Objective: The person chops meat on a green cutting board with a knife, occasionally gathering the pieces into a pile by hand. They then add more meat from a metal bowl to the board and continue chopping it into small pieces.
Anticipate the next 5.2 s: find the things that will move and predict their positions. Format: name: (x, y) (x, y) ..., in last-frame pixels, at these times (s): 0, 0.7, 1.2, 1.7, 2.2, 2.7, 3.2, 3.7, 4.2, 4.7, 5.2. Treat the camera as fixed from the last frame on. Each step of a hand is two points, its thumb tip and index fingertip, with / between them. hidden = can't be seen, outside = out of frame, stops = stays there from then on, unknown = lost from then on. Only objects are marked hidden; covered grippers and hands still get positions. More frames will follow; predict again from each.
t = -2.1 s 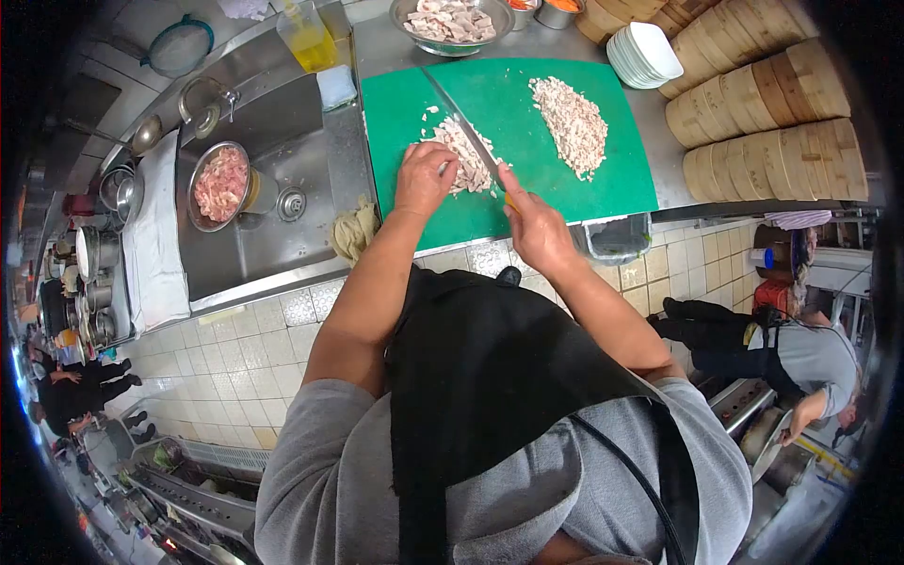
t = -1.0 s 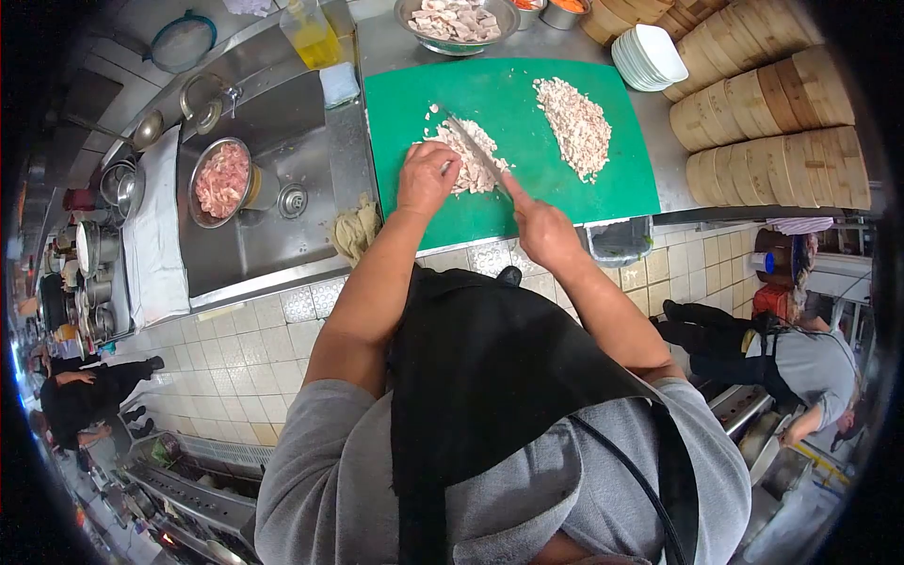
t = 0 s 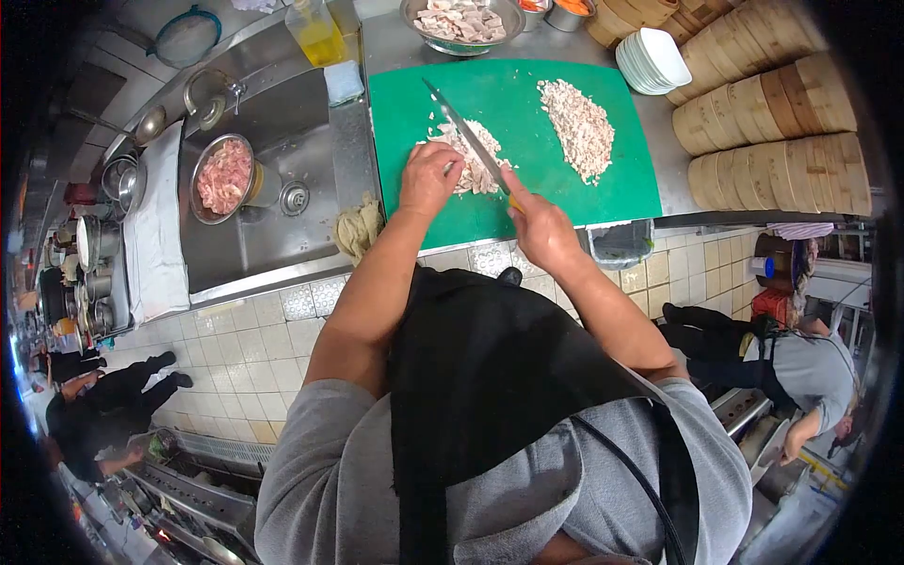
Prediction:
long knife with yellow handle: (482, 151) (517, 152) (497, 149) (485, 162) (505, 153) (498, 144) (497, 148) (485, 155) (480, 168) (487, 141) (519, 138)
left hand: (460, 164)/(458, 160) (487, 204)/(450, 135) (467, 158)/(449, 125) (455, 164)/(451, 153) stops
right hand: (515, 213)/(506, 168) (534, 210)/(537, 165) (524, 214)/(524, 167) (519, 216)/(506, 173) (533, 207)/(529, 162) (531, 212)/(525, 167) (533, 209)/(524, 166) (522, 214)/(510, 172) (518, 210)/(507, 167) (523, 207)/(513, 162) (548, 197)/(537, 155)

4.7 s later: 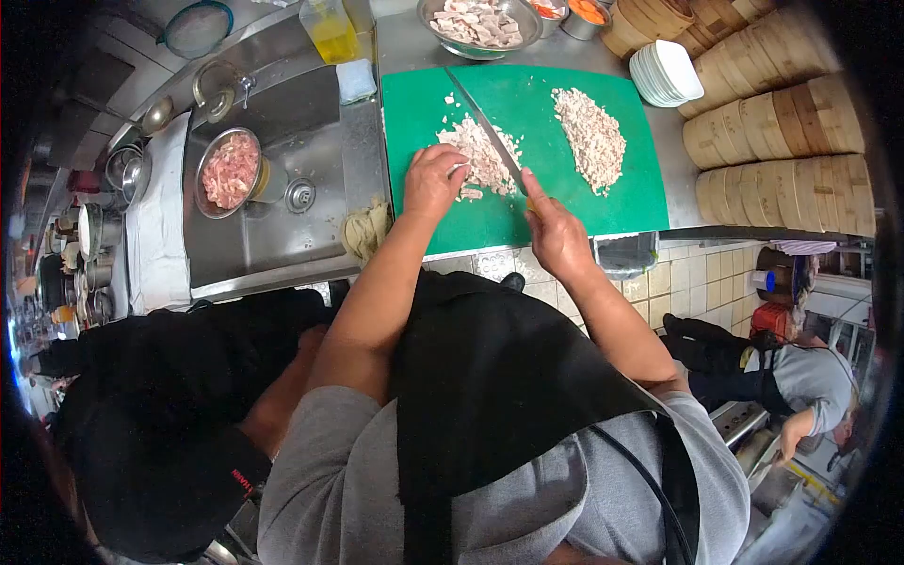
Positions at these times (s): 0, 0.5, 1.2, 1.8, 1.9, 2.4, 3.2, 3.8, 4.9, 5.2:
long knife with yellow handle: (501, 148) (532, 146) (546, 157) (528, 162) (518, 152) (518, 180) (511, 178) (512, 172) (493, 164) (491, 167)
left hand: (467, 168)/(463, 160) (466, 169)/(463, 161) (459, 165)/(435, 109) (484, 173)/(468, 126) (486, 176)/(467, 128) (477, 175)/(466, 149) (471, 172)/(467, 158) stops
right hand: (534, 216)/(526, 171) (559, 207)/(550, 163) (566, 213)/(568, 170) (543, 232)/(552, 190) (540, 225)/(547, 181) (554, 241)/(542, 202) (551, 233)/(539, 194) (545, 233)/(537, 190) (538, 213)/(521, 174) (529, 218)/(512, 180)

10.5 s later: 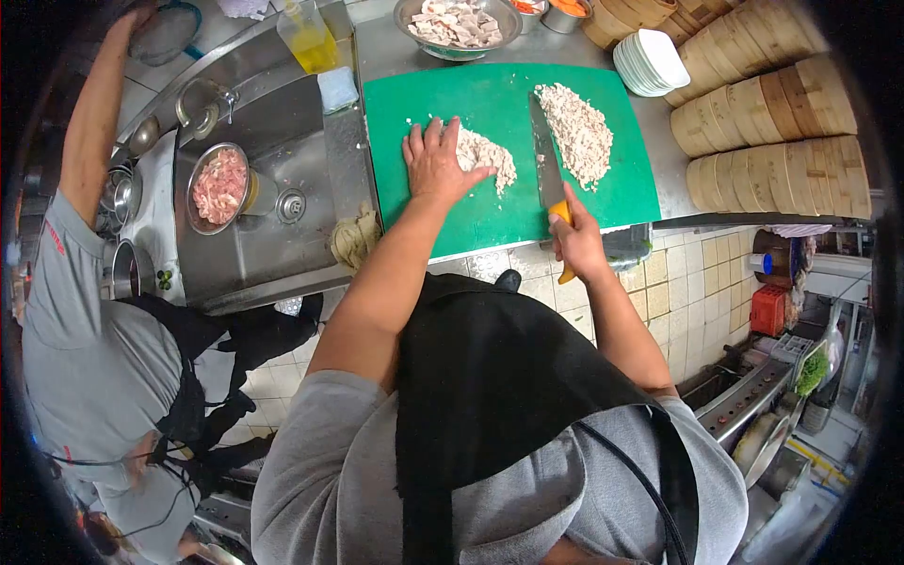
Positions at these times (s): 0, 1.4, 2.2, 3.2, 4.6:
long knife with yellow handle: (549, 178) (495, 158) (483, 171) (484, 151) (469, 153)
left hand: (489, 178)/(453, 117) (479, 182)/(466, 153) (461, 176)/(458, 162) (459, 175)/(456, 167) (451, 182)/(449, 173)
right hand: (551, 219)/(563, 185) (526, 208)/(516, 164) (512, 211)/(503, 167) (516, 206)/(505, 163) (503, 213)/(492, 167)

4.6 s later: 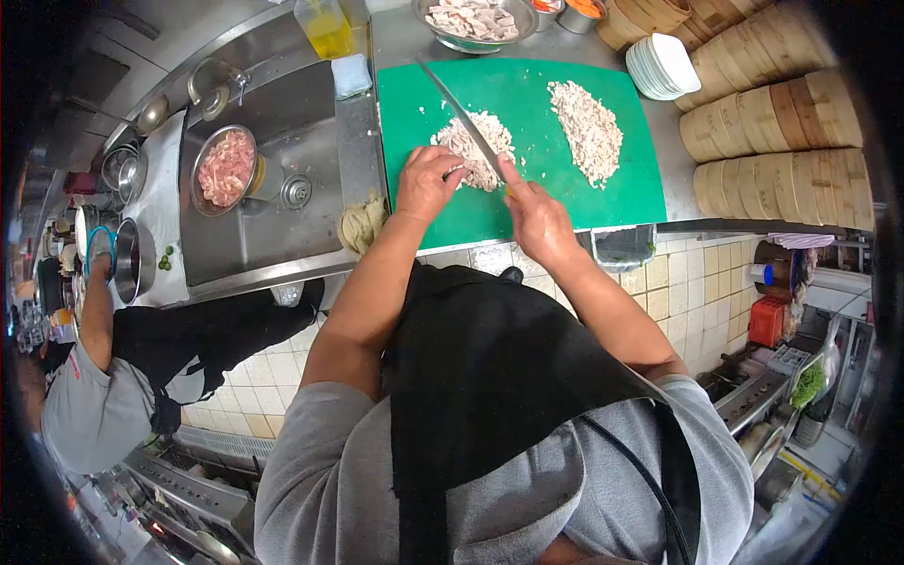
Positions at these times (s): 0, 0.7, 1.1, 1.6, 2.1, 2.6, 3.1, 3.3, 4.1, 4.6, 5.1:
long knife with yellow handle: (482, 143) (485, 160) (489, 144) (564, 146) (507, 147) (495, 153) (495, 154) (490, 144) (535, 136) (518, 147) (498, 138)
left hand: (461, 172)/(460, 162) (460, 172)/(457, 164) (462, 171)/(457, 164) (494, 208)/(455, 127) (490, 150)/(476, 122) (469, 149)/(471, 137) (471, 152)/(473, 147) (471, 153)/(472, 147) (432, 129)/(418, 111) (478, 123)/(473, 116) (461, 160)/(462, 151)
right hand: (512, 204)/(504, 158) (516, 207)/(500, 168) (521, 201)/(512, 156) (576, 211)/(578, 169) (518, 201)/(523, 156) (522, 204)/(513, 160) (524, 207)/(515, 164) (522, 202)/(516, 157) (546, 188)/(545, 144) (542, 201)/(538, 158) (521, 199)/(518, 153)

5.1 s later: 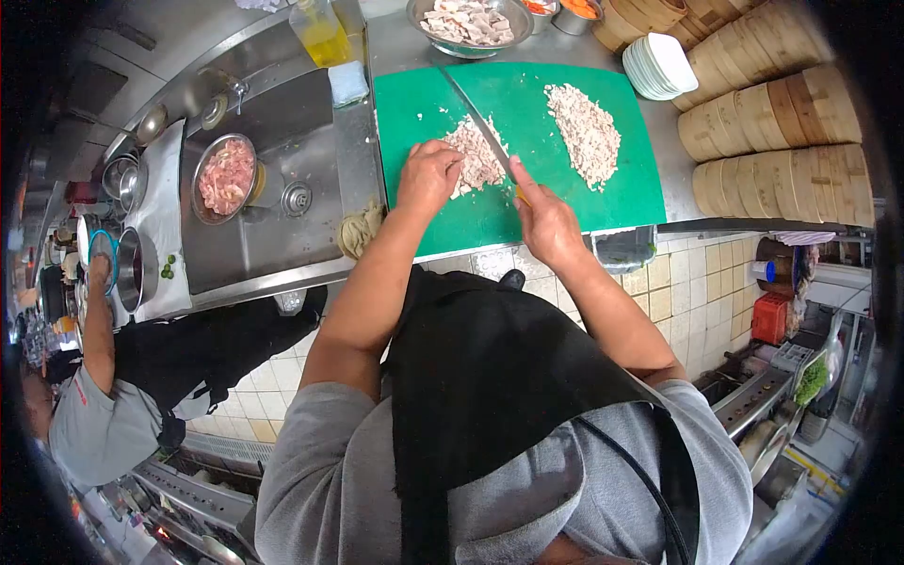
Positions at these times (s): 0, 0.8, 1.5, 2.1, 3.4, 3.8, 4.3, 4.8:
long knife with yellow handle: (494, 144) (489, 147) (480, 167) (473, 164) (477, 172) (467, 161) (462, 156) (464, 175)
left hand: (459, 166)/(459, 157) (460, 175)/(457, 161) (457, 174)/(455, 163) (452, 180)/(451, 169) (446, 177)/(444, 170) stops
right hand: (519, 204)/(514, 158) (519, 208)/(511, 164) (510, 212)/(496, 174) (508, 213)/(496, 172) (510, 217)/(495, 176) (509, 219)/(494, 177) (505, 221)/(489, 178) (501, 227)/(483, 184)

